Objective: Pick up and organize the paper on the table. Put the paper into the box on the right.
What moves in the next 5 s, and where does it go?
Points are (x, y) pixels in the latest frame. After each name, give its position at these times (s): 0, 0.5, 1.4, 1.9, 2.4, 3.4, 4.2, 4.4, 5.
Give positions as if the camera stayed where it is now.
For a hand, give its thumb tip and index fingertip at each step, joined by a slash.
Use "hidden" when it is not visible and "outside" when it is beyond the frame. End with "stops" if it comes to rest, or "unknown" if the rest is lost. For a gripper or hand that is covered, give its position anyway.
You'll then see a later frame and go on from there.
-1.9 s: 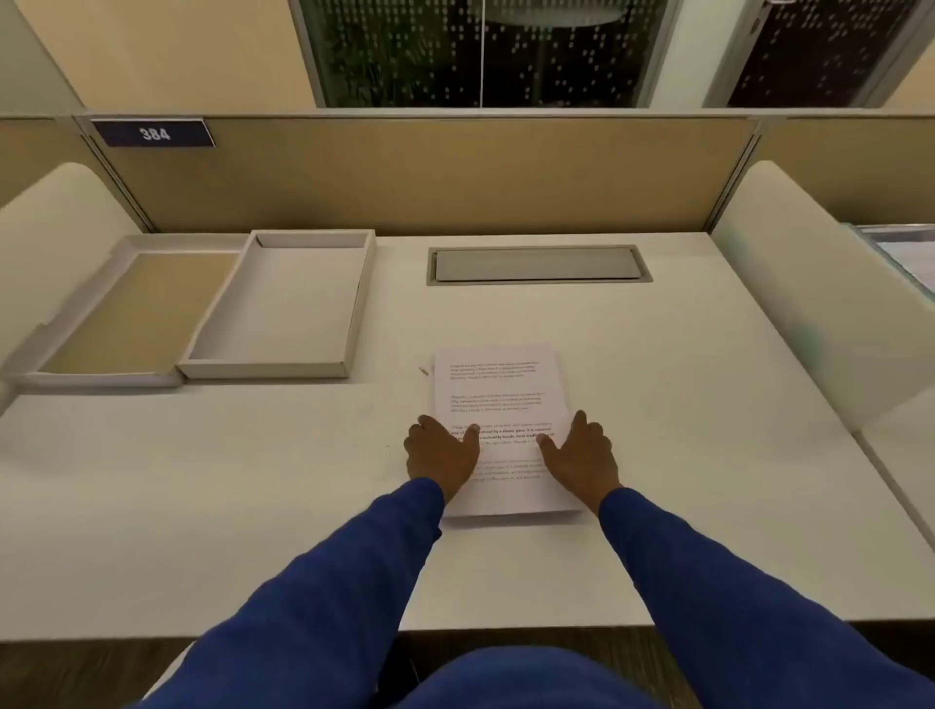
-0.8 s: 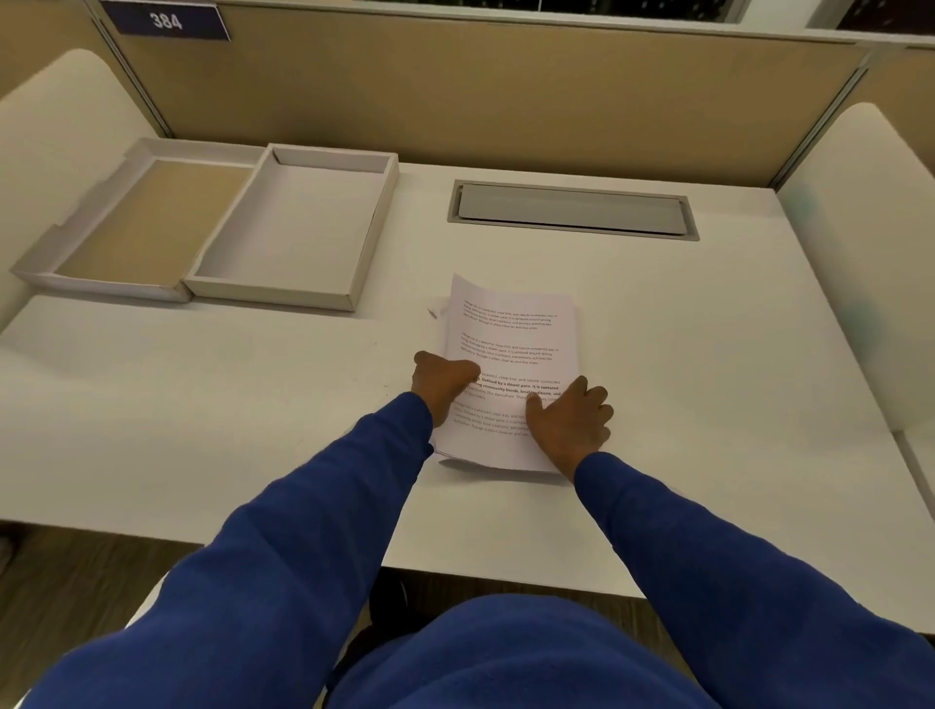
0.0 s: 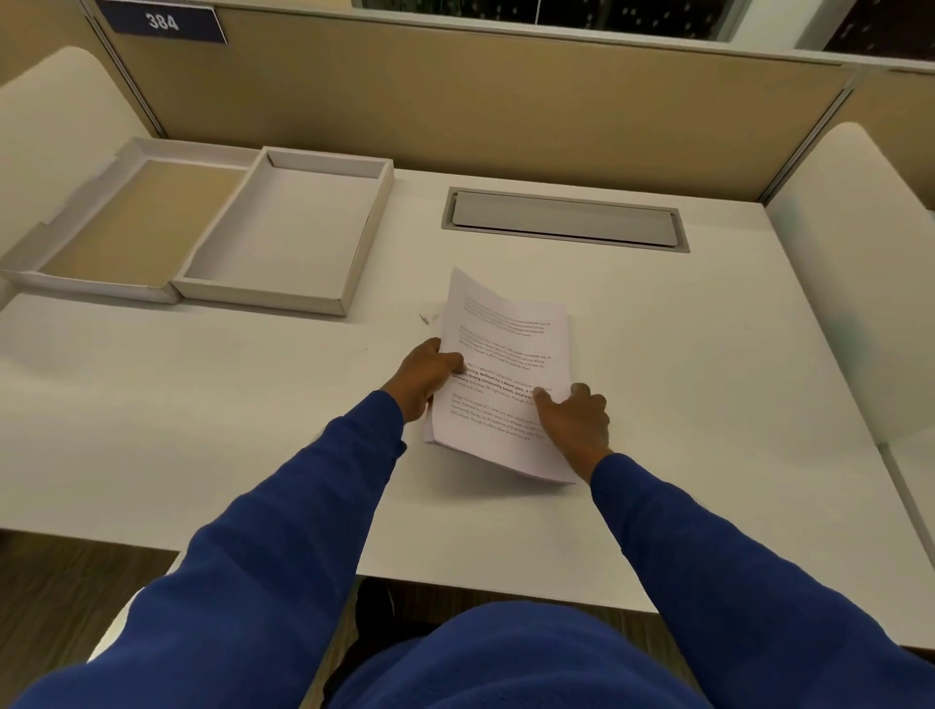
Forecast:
stack of printed paper: (503, 380) (493, 333) (496, 308) (496, 289) (495, 283) (508, 294) (485, 306) (489, 316) (428, 289)
left hand: (463, 367)/(461, 354) (440, 339)/(444, 314) (441, 303)/(439, 269) (424, 182)/(444, 205) (439, 211)/(456, 224) (455, 299)/(449, 272) (447, 340)/(443, 305) (443, 347)/(441, 318) (391, 327)/(389, 310)
right hand: (537, 387)/(572, 390) (556, 329)/(555, 334) (550, 320)/(571, 289) (615, 208)/(585, 218) (584, 241)/(581, 236) (557, 311)/(579, 289) (531, 355)/(549, 335) (535, 358)/(556, 336) (492, 329)/(503, 317)

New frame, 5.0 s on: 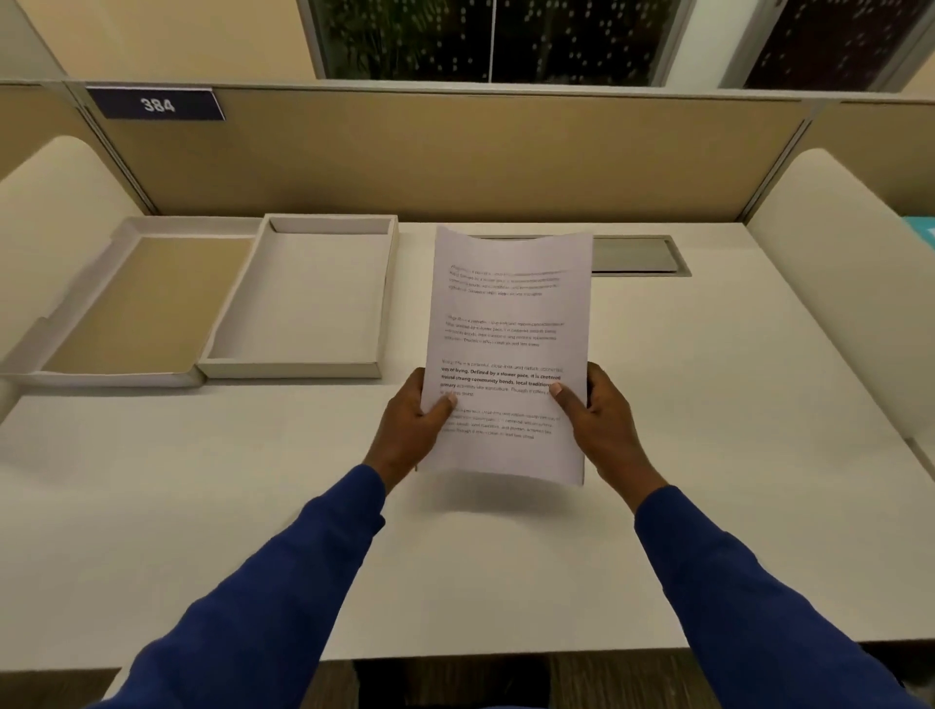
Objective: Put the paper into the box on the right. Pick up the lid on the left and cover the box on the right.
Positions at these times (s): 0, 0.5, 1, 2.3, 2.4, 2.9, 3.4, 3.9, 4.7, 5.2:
stack of printed paper: (507, 355) (304, 283) (264, 268) (247, 259) (247, 259) (247, 259) (247, 259) hidden hidden hidden
green and white box lid: (142, 303) (142, 303) (142, 303) (142, 303) (147, 304) (135, 298) (207, 207) (297, 275) (308, 303) (310, 305)
shallow white box base: (308, 297) (308, 297) (308, 297) (308, 297) (308, 297) (308, 297) (280, 300) (240, 343) (240, 343) hidden
left hand: (452, 390)/(450, 374) (287, 325)/(290, 310) (261, 301)/(261, 298) (136, 339)/(101, 341) (119, 353)/(68, 363) (112, 358)/(76, 355) (157, 300)/(118, 265) (243, 345)/(263, 314) (193, 351)/(203, 357) (222, 353)/(188, 324)
right hand: (555, 381)/(560, 366) (391, 316)/(398, 305) (339, 295)/(349, 290) (361, 321)/(392, 305) (369, 327)/(392, 307) (376, 334)/(389, 309) (371, 348)/(386, 322) (390, 289)/(378, 312) (365, 341)/(384, 339) (346, 350)/(385, 320)

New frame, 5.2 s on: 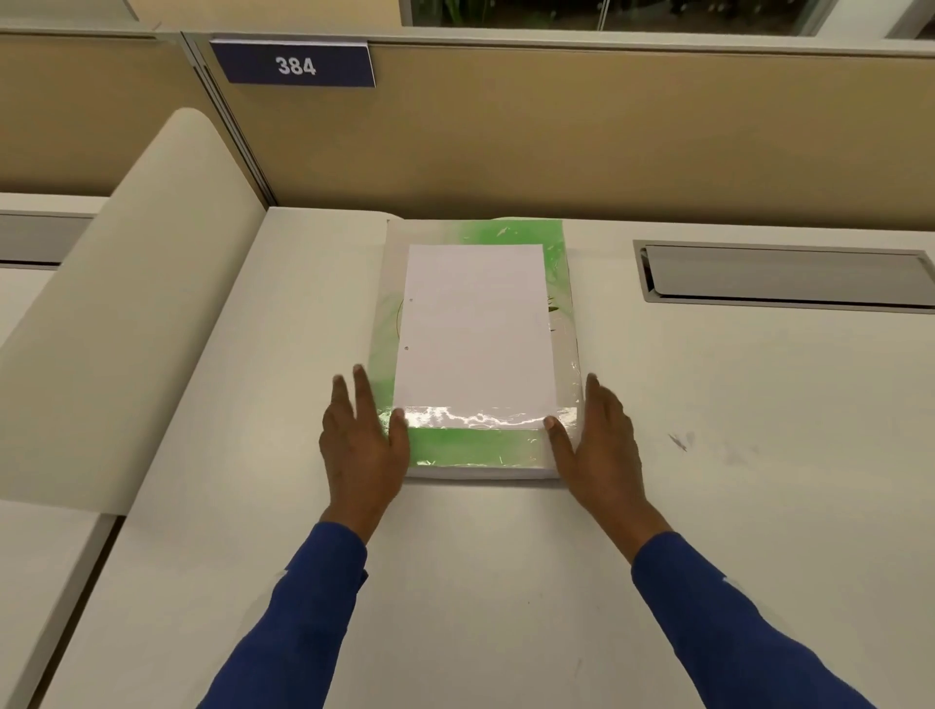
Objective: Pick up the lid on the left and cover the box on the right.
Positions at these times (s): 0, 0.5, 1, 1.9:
green and white box lid: (476, 336) (473, 333) (471, 302) (475, 298)
left hand: (396, 412)/(353, 371) (431, 385)/(386, 348) (431, 344)/(390, 309) (471, 413)/(430, 371)
right hand: (552, 418)/(595, 376) (521, 383)/(557, 341) (515, 347)/(550, 310) (548, 419)/(574, 367)

